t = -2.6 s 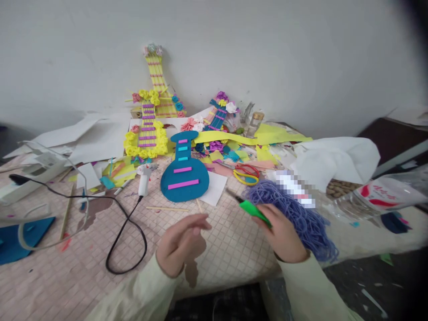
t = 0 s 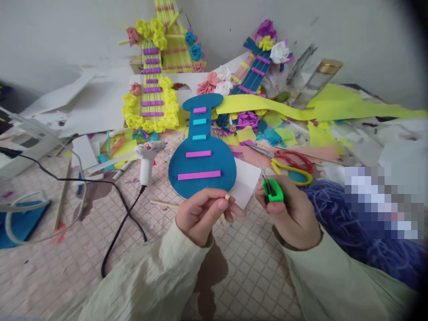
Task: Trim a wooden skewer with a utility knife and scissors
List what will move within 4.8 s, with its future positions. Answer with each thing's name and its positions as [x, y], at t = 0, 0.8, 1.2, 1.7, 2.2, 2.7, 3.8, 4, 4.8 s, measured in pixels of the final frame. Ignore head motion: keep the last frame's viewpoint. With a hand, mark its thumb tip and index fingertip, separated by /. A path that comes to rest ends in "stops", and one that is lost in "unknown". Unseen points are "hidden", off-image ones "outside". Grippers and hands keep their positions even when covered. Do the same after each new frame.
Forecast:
green and black utility knife: [272, 190] [256, 214] [257, 212] [257, 214] [258, 220] [264, 206] [260, 215] [260, 216] [280, 174]
tiny wooden skewer stub: [227, 196] [228, 201] [229, 202] [230, 205] [230, 214] [223, 207] [229, 206] [229, 207] [241, 263]
left hand: [228, 201]/[233, 202] [222, 205]/[231, 203] [222, 207]/[234, 204] [222, 209]/[236, 207] [226, 216]/[241, 222] [221, 210]/[232, 214] [226, 211]/[237, 210] [224, 212]/[238, 211] [235, 253]/[245, 274]
right hand: [265, 204]/[257, 192] [245, 224]/[252, 214] [243, 221]/[253, 214] [241, 229]/[253, 215] [243, 236]/[255, 223] [250, 220]/[260, 213] [243, 226]/[256, 216] [243, 228]/[256, 216] [263, 183]/[281, 196]

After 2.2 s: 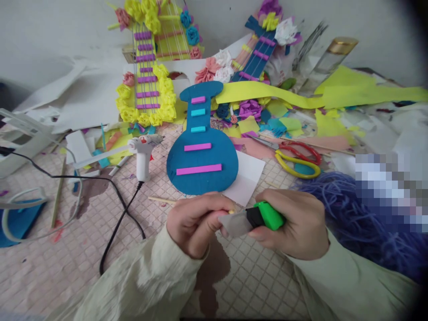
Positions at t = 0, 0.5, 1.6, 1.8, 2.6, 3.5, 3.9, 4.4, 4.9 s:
green and black utility knife: [262, 216] [270, 201] [265, 211] [265, 211] [289, 166] [277, 182] [277, 187] [328, 171] [280, 190]
tiny wooden skewer stub: [231, 211] [224, 203] [231, 202] [231, 203] [244, 268] [264, 246] [264, 247] [242, 209] [245, 212]
left hand: [227, 214]/[245, 220] [221, 207]/[234, 211] [227, 207]/[240, 206] [225, 209]/[240, 207] [237, 257]/[250, 280] [266, 249]/[271, 254] [263, 253]/[273, 255] [243, 210]/[244, 222] [247, 218]/[249, 219]
right hand: [247, 236]/[259, 219] [255, 217]/[265, 208] [247, 224]/[260, 212] [247, 226]/[260, 212] [268, 176]/[287, 189] [271, 180]/[257, 184] [268, 190]/[259, 181] [325, 172]/[298, 167] [253, 201]/[254, 199]

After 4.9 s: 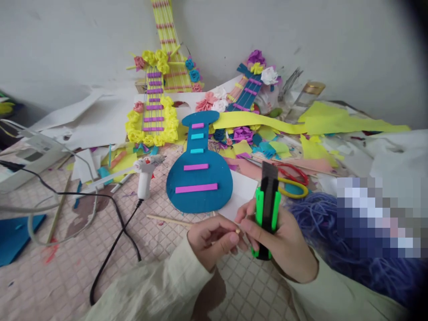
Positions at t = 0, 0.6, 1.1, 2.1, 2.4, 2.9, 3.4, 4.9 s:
green and black utility knife: [267, 210] [279, 198] [275, 194] [268, 204] [258, 213] [254, 230] stops
tiny wooden skewer stub: [237, 231] hidden hidden [217, 215] [214, 211] [217, 213] [223, 221] [224, 221]
left hand: [239, 236]/[241, 238] [250, 277]/[254, 275] [253, 272]/[255, 268] [215, 221]/[220, 217] [210, 216]/[218, 212] [219, 221]/[225, 210] [220, 227]/[233, 228] [223, 228]/[233, 223]
right hand: [244, 221]/[246, 218] [268, 190]/[264, 191] [266, 193]/[261, 192] [262, 211]/[252, 200] [253, 224]/[249, 208] [246, 249]/[244, 215] [243, 237]/[251, 221] [240, 234]/[251, 221]

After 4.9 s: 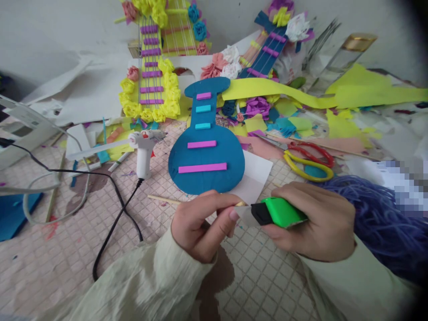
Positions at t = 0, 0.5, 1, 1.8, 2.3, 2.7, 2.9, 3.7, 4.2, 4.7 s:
green and black utility knife: [273, 213] [272, 216] [267, 213] [268, 218] [269, 217] [269, 216] [269, 216] [270, 218] [270, 219] [272, 223]
left hand: [238, 213]/[252, 207] [239, 215]/[251, 214] [237, 212]/[245, 214] [239, 215]/[249, 214] [239, 211]/[252, 213] [237, 213]/[248, 209] [237, 213]/[249, 210] [237, 214]/[250, 211] [238, 213]/[251, 214] [237, 217]/[250, 219]
right hand: [259, 219]/[270, 205] [260, 224]/[272, 207] [258, 222]/[259, 203] [257, 227]/[268, 217] [257, 227]/[269, 219] [257, 225]/[271, 218] [257, 226]/[270, 219] [257, 226]/[270, 219] [255, 227]/[270, 220] [252, 240]/[272, 226]

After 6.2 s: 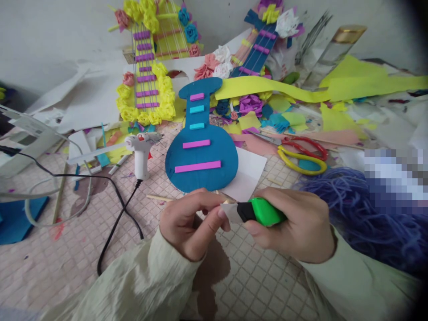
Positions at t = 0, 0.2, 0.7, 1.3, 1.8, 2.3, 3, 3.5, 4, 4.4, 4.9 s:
green and black utility knife: [258, 211] [257, 212] [258, 218] [262, 221] [314, 156] [294, 190] [323, 180] [290, 174] [296, 225] [289, 226] [295, 231]
tiny wooden skewer stub: [226, 202] [226, 202] [226, 209] [225, 212] [223, 248] [230, 206] hidden hidden hidden hidden hidden
long wooden skewer: [163, 198] [163, 198] [163, 198] [163, 198] [163, 198] [163, 198] [163, 198] [163, 198] [154, 204] [209, 232] hidden
left hand: [228, 212]/[238, 211] [227, 214]/[237, 211] [225, 218]/[235, 215] [222, 220]/[233, 221] [220, 242]/[229, 252] [228, 210]/[238, 214] [232, 201]/[241, 206] [197, 190]/[199, 165] [185, 208]/[194, 203] [202, 234]/[209, 223] outside/[246, 293]
right hand: [244, 218]/[258, 211] [245, 219]/[258, 212] [244, 227]/[257, 218] [244, 231]/[266, 220] [284, 166]/[297, 171] [270, 201]/[265, 193] [299, 180]/[290, 173] [284, 179]/[279, 172] [290, 232]/[282, 210] [282, 231]/[275, 214] unknown

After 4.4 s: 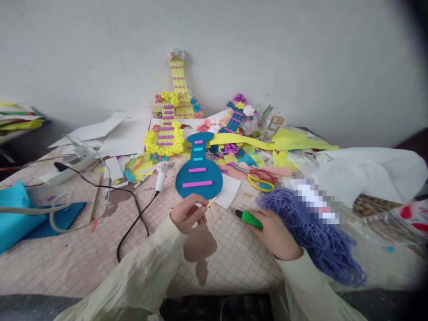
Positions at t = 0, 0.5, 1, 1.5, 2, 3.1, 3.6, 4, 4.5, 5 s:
red and yellow handled scissors: [255, 177] [255, 177] [255, 177] [255, 177] [253, 177] hidden hidden hidden [216, 189] [215, 189]
long wooden skewer: [208, 205] [224, 221] [228, 217] [221, 188] [211, 182] [192, 170] [200, 176] [205, 168] [198, 170] [198, 167]
left hand: [205, 207]/[207, 207] [222, 225]/[222, 225] [224, 222]/[229, 220] [223, 189]/[224, 191] [213, 183]/[215, 183] [192, 170]/[194, 171] [199, 178]/[203, 179] [205, 169]/[210, 172] [196, 172]/[201, 171] [196, 173]/[201, 175]
right hand: [249, 223]/[245, 213] [235, 222]/[230, 216] [240, 217]/[240, 218] [260, 194]/[261, 201] [253, 176]/[255, 172] unknown

